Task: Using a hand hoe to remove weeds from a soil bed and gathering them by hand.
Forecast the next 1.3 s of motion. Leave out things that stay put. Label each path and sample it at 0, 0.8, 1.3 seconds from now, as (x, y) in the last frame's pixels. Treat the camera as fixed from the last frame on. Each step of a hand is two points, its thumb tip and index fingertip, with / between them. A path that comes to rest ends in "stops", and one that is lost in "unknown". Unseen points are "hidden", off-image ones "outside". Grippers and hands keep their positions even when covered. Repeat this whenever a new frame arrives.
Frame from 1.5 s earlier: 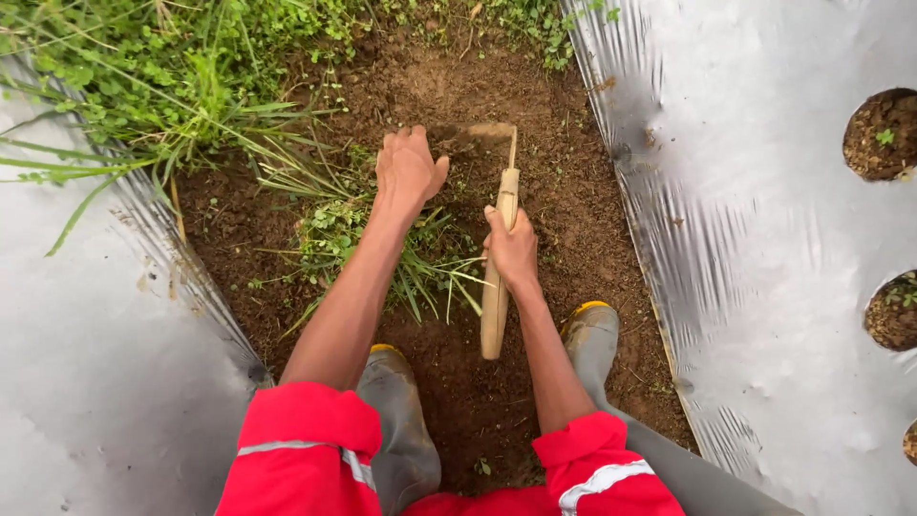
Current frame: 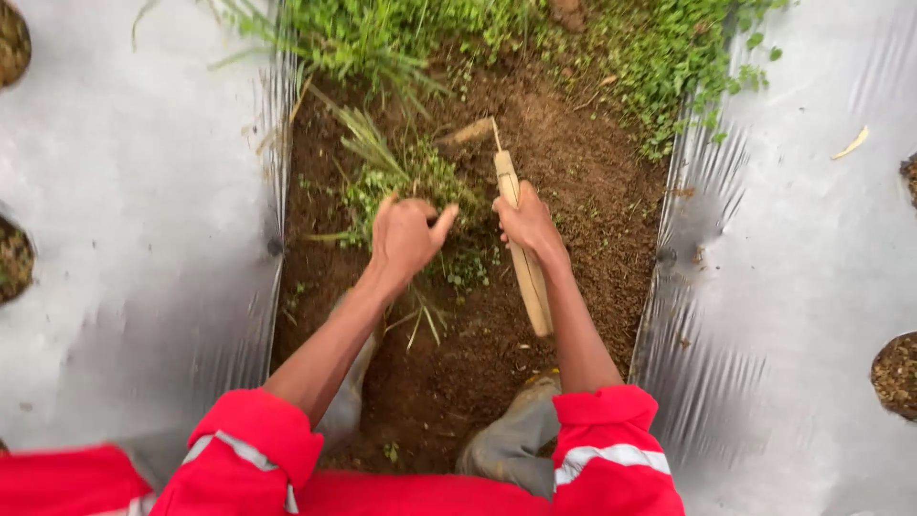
wooden-handled hand hoe: (517, 224) (495, 253) (480, 268)
bunch of uprooted weeds: (403, 198) (408, 195) (409, 173)
left hand: (457, 215)/(436, 228) (449, 199)/(370, 221) (457, 180)/(426, 204)
right hand: (499, 202)/(507, 203) (480, 237)/(499, 229) (463, 250)/(469, 242)

